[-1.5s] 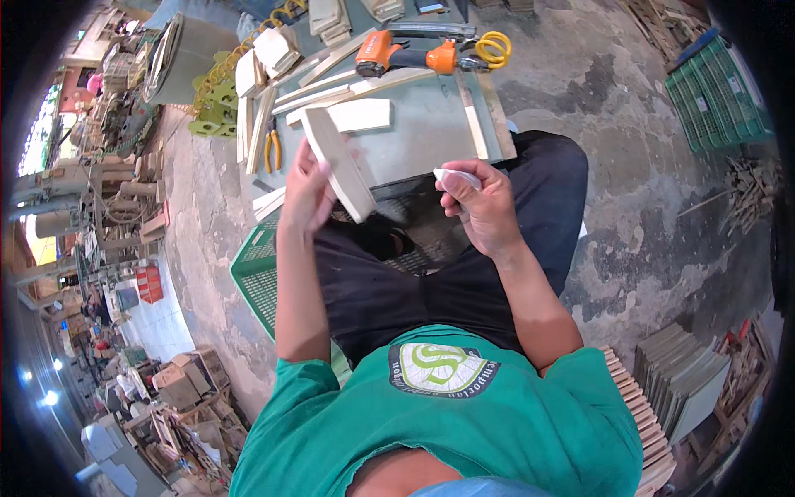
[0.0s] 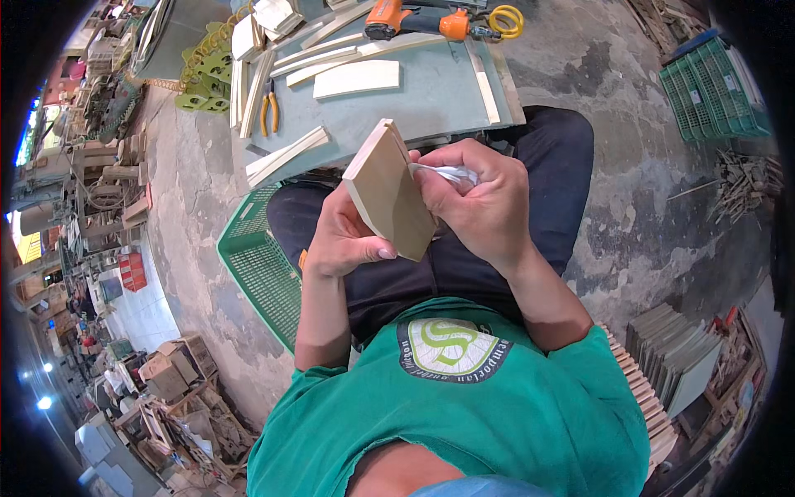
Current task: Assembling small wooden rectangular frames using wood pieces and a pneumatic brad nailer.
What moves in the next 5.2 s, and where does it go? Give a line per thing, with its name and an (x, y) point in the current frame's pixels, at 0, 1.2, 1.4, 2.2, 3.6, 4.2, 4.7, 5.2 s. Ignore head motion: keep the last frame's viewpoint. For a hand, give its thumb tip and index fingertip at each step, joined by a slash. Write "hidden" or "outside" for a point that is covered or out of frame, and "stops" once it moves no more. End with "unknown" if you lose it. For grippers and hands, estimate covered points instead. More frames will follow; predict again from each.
tapered grooved wooden board: (390, 189) (363, 151) (360, 148) (374, 149) (433, 186) (434, 178) (426, 126) (432, 107)
small white glue pouch: (452, 178) (458, 196) (467, 181) (457, 189) (495, 155) (495, 165) (501, 173) (500, 194)
left hand: (396, 260)/(394, 155) (354, 206)/(348, 112) (316, 146)/(335, 113) (313, 139)/(353, 121) (412, 219)/(430, 151) (414, 216)/(425, 145) (424, 117)/(423, 97) (365, 87)/(380, 57)
right hand: (418, 176)/(420, 162) (437, 195)/(439, 192) (444, 182)/(445, 178) (430, 189)/(431, 184) (461, 158)/(464, 156) (461, 169)/(469, 167) (511, 150)/(495, 154) (521, 162)/(489, 175)

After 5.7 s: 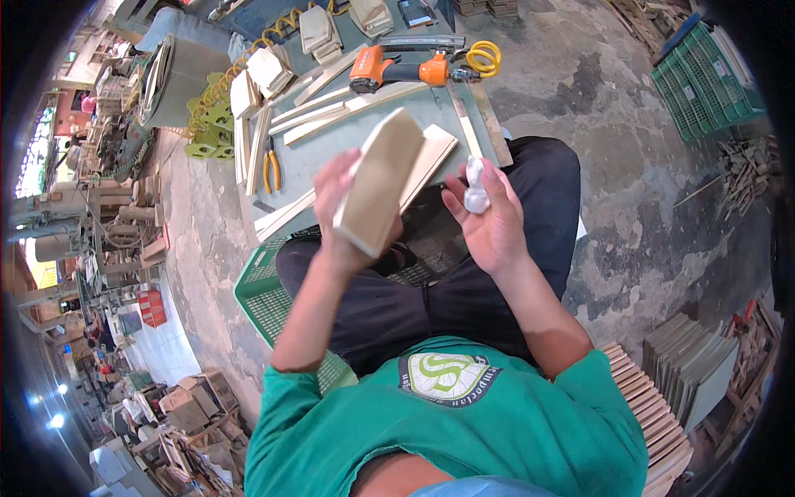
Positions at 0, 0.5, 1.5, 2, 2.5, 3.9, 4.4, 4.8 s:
tapered grooved wooden board: (378, 181) (401, 254) (371, 286) (372, 291) (374, 278) (370, 235) stops
small white glue pouch: (475, 186) (473, 144) (430, 229) (434, 233) (441, 245) (453, 264) (454, 262) (457, 255)
left hand: (393, 195)/(352, 170) (426, 282)/(429, 242) (385, 319)/(411, 248) (400, 324)/(420, 265) (396, 318)/(408, 251) (313, 225)/(363, 195) stops
right hand: (492, 167)/(473, 162) (460, 146)/(470, 120) (407, 237)/(413, 210) (405, 238)/(413, 219) (413, 246)/(421, 233) (433, 266)/(436, 258) (431, 265)/(435, 258) (438, 258)/(441, 249)

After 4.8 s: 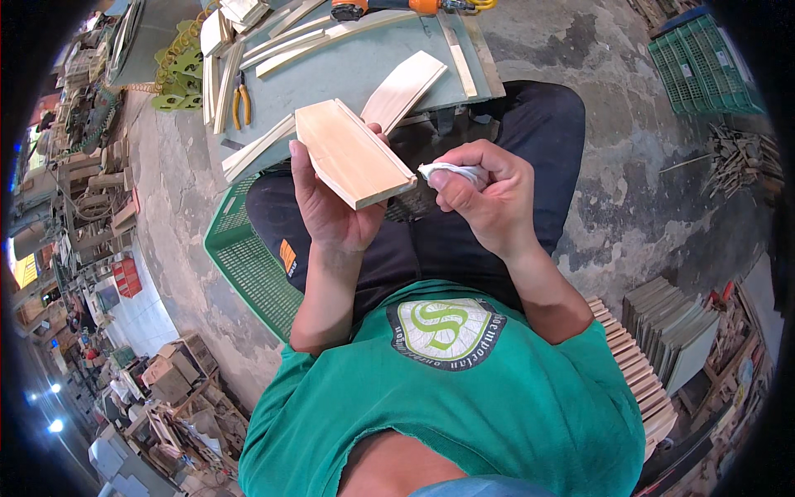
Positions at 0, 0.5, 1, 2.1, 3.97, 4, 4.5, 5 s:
tapered grooved wooden board: (354, 153) (357, 154) (354, 152) (421, 184) (370, 152) (370, 152) (330, 95) (339, 87)
small white glue pouch: (456, 174) (453, 181) (454, 185) (490, 160) (459, 191) (459, 191) (483, 188) (472, 181)
left hand: (288, 148)/(353, 113) (291, 145)/(362, 111) (288, 147)/(351, 116) (423, 223)/(411, 147) (302, 148)/(361, 123) (302, 147)/(362, 123) (313, 86)/(325, 82) (305, 92)/(301, 84)
right hand: (434, 176)/(437, 168) (433, 186)/(431, 181) (429, 190)/(433, 183) (459, 164)/(467, 152) (431, 190)/(439, 181) (432, 190)/(439, 181) (459, 191)/(465, 187) (480, 165)/(463, 166)

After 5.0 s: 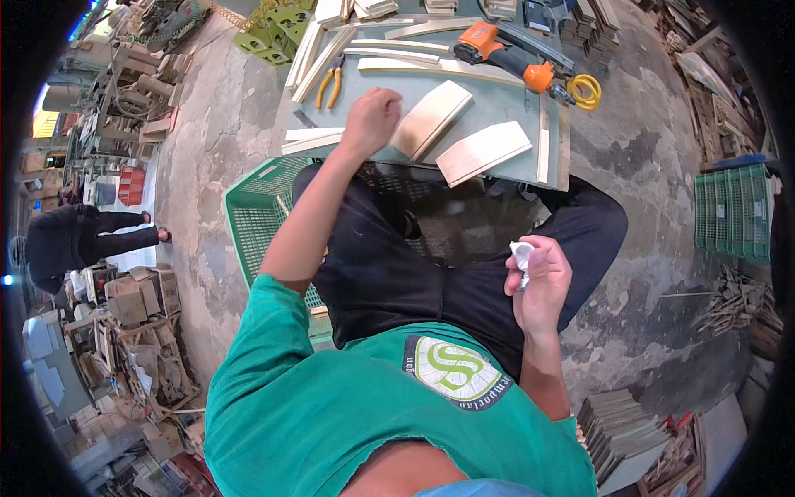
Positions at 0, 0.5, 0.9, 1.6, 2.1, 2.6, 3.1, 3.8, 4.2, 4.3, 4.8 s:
small white glue pouch: (522, 258) (504, 246) (514, 237) (486, 252) (485, 259) (492, 265) (510, 274) (541, 257) (526, 266) (526, 262) (505, 232)
narrow grooved wooden strip: (312, 144) (337, 138) (325, 136) (440, 247) (444, 252) (439, 245) (438, 239) (442, 168) (432, 137) stops
narrow grooved wooden strip: (313, 133) (313, 133) (313, 133) (313, 133) (313, 133) (313, 133) (313, 133) (313, 133) (313, 133) (313, 133) (288, 114)
left hand: (397, 106)/(395, 97) (292, 153)/(292, 137) (282, 159)/(280, 148) (443, 275)/(445, 235) (444, 283)/(450, 239) (420, 270)/(425, 212) (367, 242)/(380, 178) (385, 115)/(395, 113) (400, 101)/(390, 96) (379, 115)/(373, 106) (310, 131)/(303, 125)
right hand: (536, 250)/(517, 242) (528, 230)/(499, 228) (519, 229)/(508, 223) (463, 248)/(469, 236) (459, 257)/(465, 252) (469, 258)/(475, 258) (491, 268)/(494, 268) (527, 252)/(525, 248) (542, 250)/(526, 247) (546, 247)/(527, 245) (515, 210)/(505, 212)

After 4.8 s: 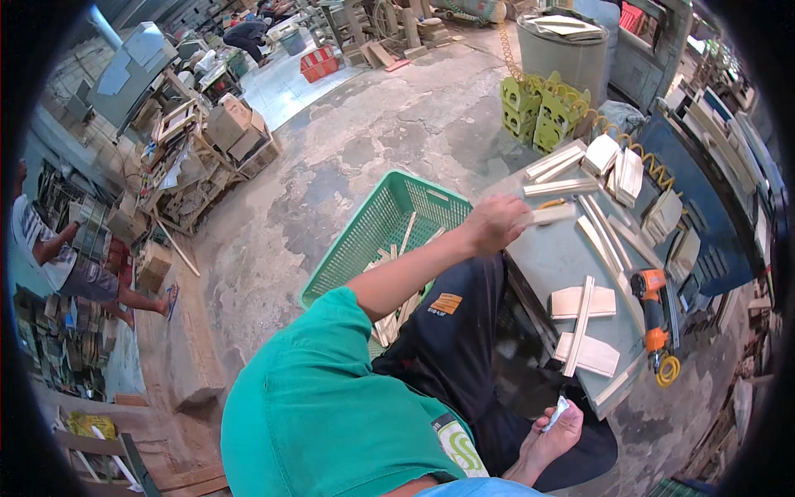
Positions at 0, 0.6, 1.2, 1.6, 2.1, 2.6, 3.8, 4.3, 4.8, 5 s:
small white glue pouch: (556, 413) (572, 403) (588, 380) (585, 379) (595, 366) (594, 348) (570, 361) (556, 383) stops
narrow grooved wooden strip: (543, 216) (538, 274) (547, 317) (541, 301) (540, 310) (545, 323) (560, 322) (573, 319) (563, 296) (541, 273)
left hand: (524, 229)/(525, 220) (526, 262)/(548, 257) (533, 323)/(552, 305) (537, 315)/(548, 280) (538, 319)/(552, 307) (533, 339)/(553, 322) (535, 345)/(555, 323) (536, 321)/(559, 293) (541, 261)/(555, 256) (546, 257)/(548, 260)
right hand: (577, 407)/(567, 402) (578, 401)/(577, 394) (591, 376)/(589, 367) (593, 376)/(589, 368) (603, 363)/(602, 357) (594, 348)/(594, 338) (558, 346)/(564, 345) (546, 370)/(550, 371) (557, 382)/(557, 374) (561, 393)/(568, 374)

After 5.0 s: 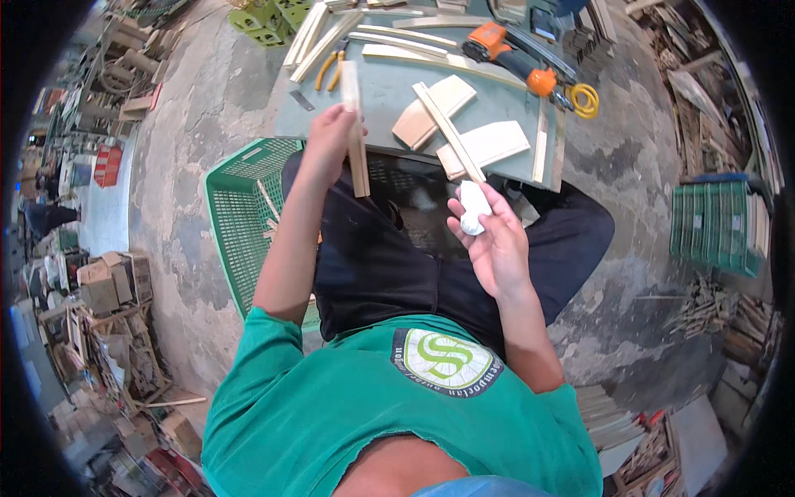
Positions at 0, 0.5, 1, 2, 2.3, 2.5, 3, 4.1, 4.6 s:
small white glue pouch: (473, 206) (460, 182) (334, 89) (290, 93) (279, 95) stops
narrow grooved wooden strip: (355, 129) (376, 119) stops
thin white square plywood panel: hidden hidden (533, 244) (533, 244) (533, 244) (533, 244) (533, 244) (587, 289) (607, 238)
left hand: (351, 111)/(360, 111) (371, 115)/(355, 113) (307, 162)/(302, 158) (297, 158)/(297, 155) (298, 161)/(297, 161) (292, 158)/(291, 159) (263, 141)/(256, 142) (318, 91)/(314, 95) (551, 233)/(566, 211)
right hand: (482, 209)/(474, 185) (468, 173)/(465, 169) (339, 86)/(336, 84) (276, 104)/(284, 98) (328, 133)/(342, 132) (509, 142)/(506, 152) (531, 277)/(527, 281) (575, 324)/(575, 323) (608, 339)/(611, 343)

